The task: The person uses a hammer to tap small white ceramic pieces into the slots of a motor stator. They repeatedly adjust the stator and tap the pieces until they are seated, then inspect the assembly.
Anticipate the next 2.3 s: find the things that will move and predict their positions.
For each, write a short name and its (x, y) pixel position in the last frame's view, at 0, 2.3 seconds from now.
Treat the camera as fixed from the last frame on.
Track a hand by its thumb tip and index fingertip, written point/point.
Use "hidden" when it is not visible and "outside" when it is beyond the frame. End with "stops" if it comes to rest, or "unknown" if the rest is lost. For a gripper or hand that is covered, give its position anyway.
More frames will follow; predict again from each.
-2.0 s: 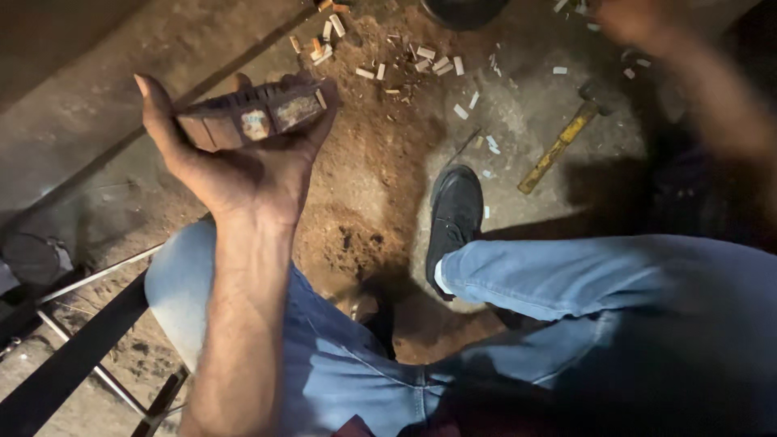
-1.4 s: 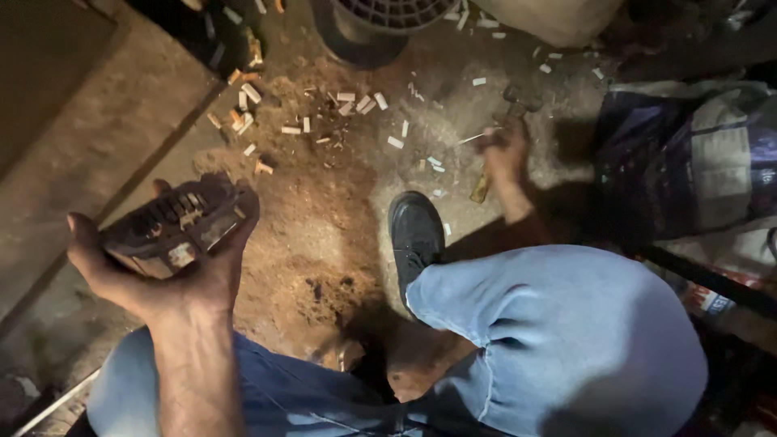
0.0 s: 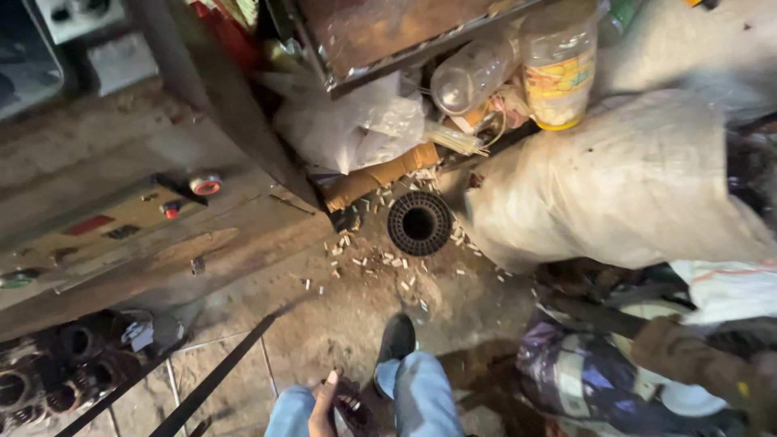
rusty slotted motor stator: (352, 413) (341, 22)
left hand: (329, 381)/(341, 373) (433, 39)/outside
right hand: (458, 407)/(466, 410) outside

